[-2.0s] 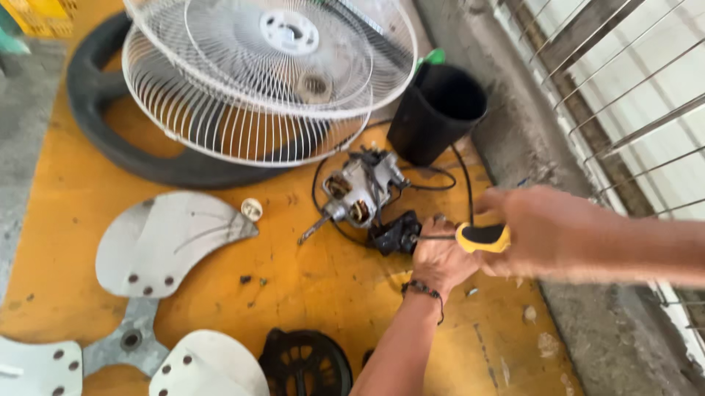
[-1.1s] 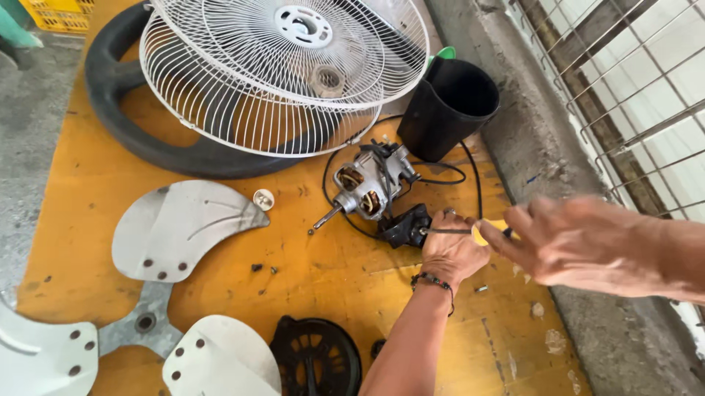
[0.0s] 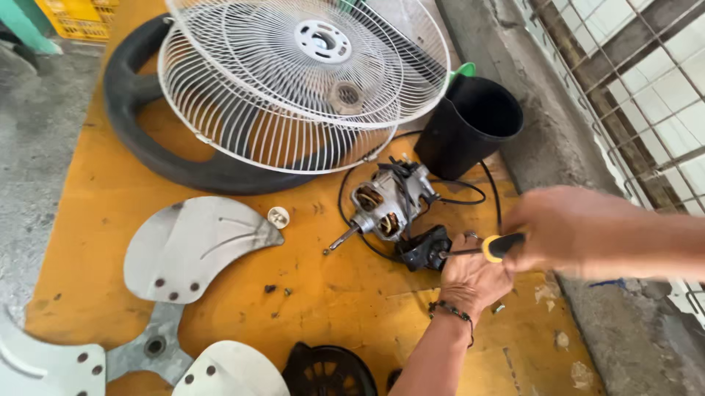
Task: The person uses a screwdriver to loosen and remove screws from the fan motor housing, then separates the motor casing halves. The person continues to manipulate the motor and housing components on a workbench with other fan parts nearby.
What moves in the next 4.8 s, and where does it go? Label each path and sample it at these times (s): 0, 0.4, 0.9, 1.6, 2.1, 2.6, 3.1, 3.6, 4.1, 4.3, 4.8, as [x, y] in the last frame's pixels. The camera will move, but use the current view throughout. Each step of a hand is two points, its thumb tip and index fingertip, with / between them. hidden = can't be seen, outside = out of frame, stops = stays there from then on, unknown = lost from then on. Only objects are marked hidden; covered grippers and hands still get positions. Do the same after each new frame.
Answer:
yellow and black screwdriver: [492, 249] [498, 257] [564, 285] [534, 352] [528, 342] stops
fan motor with black neck bracket and cord: [404, 216] [398, 208] [400, 217] [444, 214] [423, 217] [427, 208] [428, 207] [440, 209] [479, 198] [469, 194] [480, 197]
left hand: [503, 255]/[502, 251] [494, 257]/[486, 254] [495, 265]/[485, 261] [425, 303]/[426, 294] [419, 296]/[411, 291] [393, 224]/[393, 226] [411, 220]/[408, 226] [410, 233]/[393, 239] [470, 248]/[480, 174] [460, 231]/[458, 184] [463, 245]/[467, 199]
right hand: [512, 267]/[519, 255] [547, 276]/[501, 247] [537, 262]/[527, 267] [502, 356]/[514, 314] [443, 290]/[452, 267] [452, 253]/[444, 256] [445, 261]/[445, 262] [457, 270]/[447, 255] [514, 225]/[489, 220] [511, 219]/[487, 216] [510, 243]/[480, 223]

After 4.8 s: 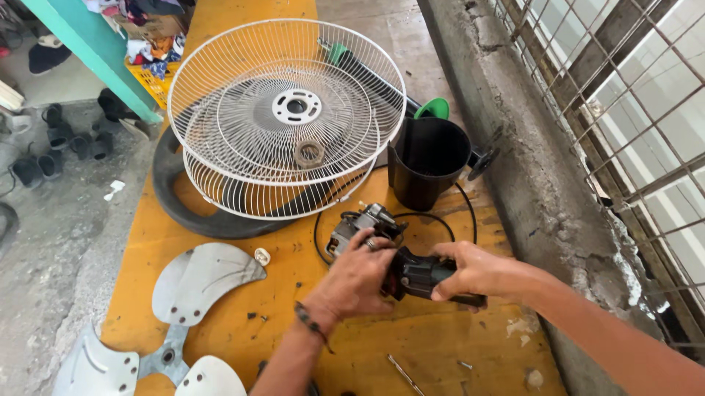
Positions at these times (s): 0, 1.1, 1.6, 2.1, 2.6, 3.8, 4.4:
fan motor with black neck bracket and cord: [390, 255] [339, 294] [334, 301] [345, 307] [335, 315] [320, 310] [314, 310]
left hand: [396, 297]/[399, 252] [335, 327]/[330, 292] [326, 341]/[337, 331] [390, 392]/[378, 370] [344, 289]/[373, 278] [354, 276]/[377, 283] [354, 285]/[376, 289]
right hand: [433, 298]/[422, 273] [444, 312]/[408, 256] [423, 337]/[407, 278] [402, 338]/[408, 286] [408, 335]/[409, 293] [415, 335]/[403, 300] [413, 335]/[394, 304]

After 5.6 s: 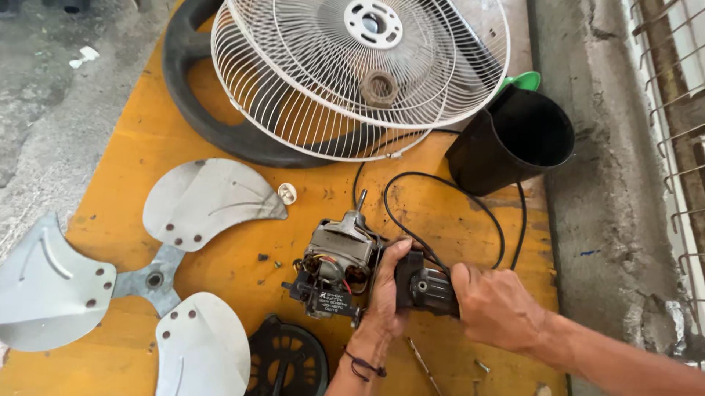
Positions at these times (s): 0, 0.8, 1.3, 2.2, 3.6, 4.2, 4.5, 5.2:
yellow and black screwdriver: [430, 376] [430, 376] [430, 376] [430, 376] [430, 376] [461, 309] [466, 299] [461, 286]
fan motor with black neck bracket and cord: [367, 274] [361, 273] [364, 272] [377, 243] [401, 219] [388, 212] stops
left hand: [404, 244]/[416, 247] [399, 242]/[413, 248] [404, 243]/[417, 248] [397, 244]/[416, 241] [443, 162]/[423, 163] [415, 125]/[405, 129] stops
right hand: [470, 305]/[464, 282] [462, 306]/[458, 280] [465, 309]/[457, 279] [488, 302]/[502, 295] [460, 374]/[474, 332] [451, 365]/[472, 282] [463, 340]/[487, 286] [463, 332]/[480, 272]

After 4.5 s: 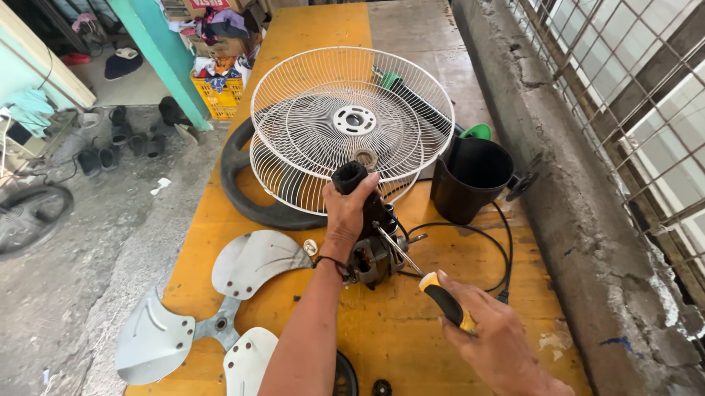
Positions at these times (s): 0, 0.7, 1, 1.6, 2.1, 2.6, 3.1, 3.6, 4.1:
yellow and black screwdriver: [432, 285] [427, 276] [423, 273] [429, 278] [425, 278] [435, 276] [431, 271] [438, 284] [435, 287]
left hand: [374, 177]/[372, 181] [372, 176]/[370, 181] [371, 178]/[370, 181] [369, 180]/[370, 183] [369, 182]/[368, 186] [368, 186]/[366, 188] [368, 182]/[369, 186] [367, 193]/[365, 196] [370, 193]/[369, 197]
right hand: [441, 321]/[443, 272] [441, 316]/[438, 264] [450, 310]/[431, 268] [444, 298]/[432, 292] [444, 290]/[448, 266] [449, 305]/[456, 271] [444, 307]/[433, 297] [456, 303]/[444, 295] [446, 307]/[456, 275]

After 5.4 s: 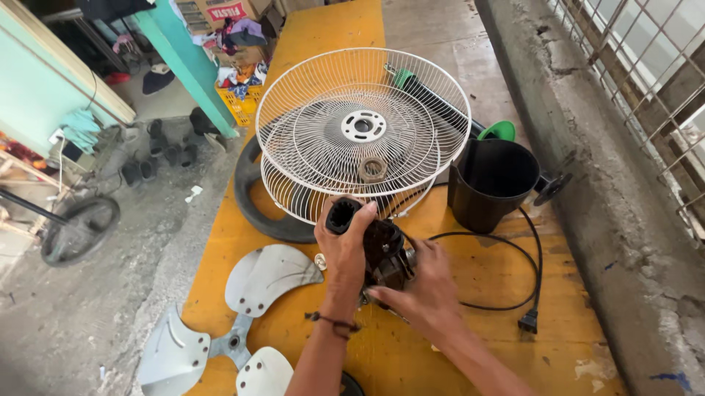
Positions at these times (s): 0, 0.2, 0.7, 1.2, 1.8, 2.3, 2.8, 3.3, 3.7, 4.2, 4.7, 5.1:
yellow and black screwdriver: [456, 320] [461, 319] [461, 319] [461, 319] [461, 319] [461, 319] [455, 341] [446, 291] [439, 273] [441, 266] [437, 260] [437, 270]
fan motor with black neck bracket and cord: [381, 257] [375, 253] [375, 251] [369, 254] [365, 253] [381, 254] [369, 255] [368, 250] stops
left hand: [370, 205]/[361, 207] [376, 209]/[365, 207] [373, 214]/[363, 203] [359, 198]/[360, 201] [362, 188]/[364, 194] [360, 190]/[363, 196] [351, 189]/[356, 195] [350, 187]/[357, 193] [349, 190]/[356, 195] [350, 193]/[355, 197] [350, 191]/[355, 196] [344, 189]/[350, 194]
right hand: [374, 292]/[417, 238] [354, 264]/[392, 221] [349, 265]/[404, 225] [348, 262]/[385, 223] [354, 261]/[382, 223] [376, 303]/[423, 242] [470, 370]/[469, 337] [468, 348]/[463, 296] [465, 332]/[456, 282] [468, 294]/[461, 280] [467, 319]/[461, 278] [471, 300]/[472, 273]

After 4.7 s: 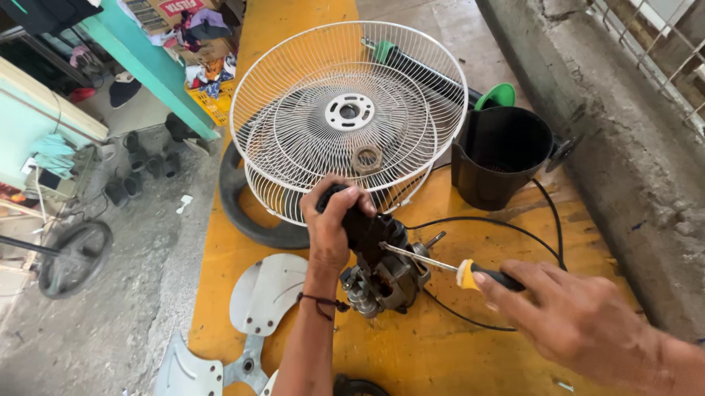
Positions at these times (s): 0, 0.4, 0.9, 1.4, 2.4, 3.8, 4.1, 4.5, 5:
yellow and black screwdriver: [469, 274] [466, 279] [473, 280] [478, 271] [468, 298] [463, 278] [465, 290] [466, 308] [470, 377]
left hand: [352, 192]/[358, 196] [345, 191]/[352, 195] [346, 189]/[353, 192] [345, 188]/[351, 191] [347, 191]/[353, 195] [365, 197]/[364, 198] [357, 197]/[363, 201] [357, 200]/[362, 203] [376, 214]/[371, 211]
right hand: [500, 320]/[488, 276] [500, 296]/[496, 265] [495, 274]/[486, 273] [492, 270]/[493, 278] [499, 314]/[491, 293] [497, 308]/[482, 265] [490, 298]/[484, 271] [492, 351]/[487, 319] [435, 293]/[441, 243]

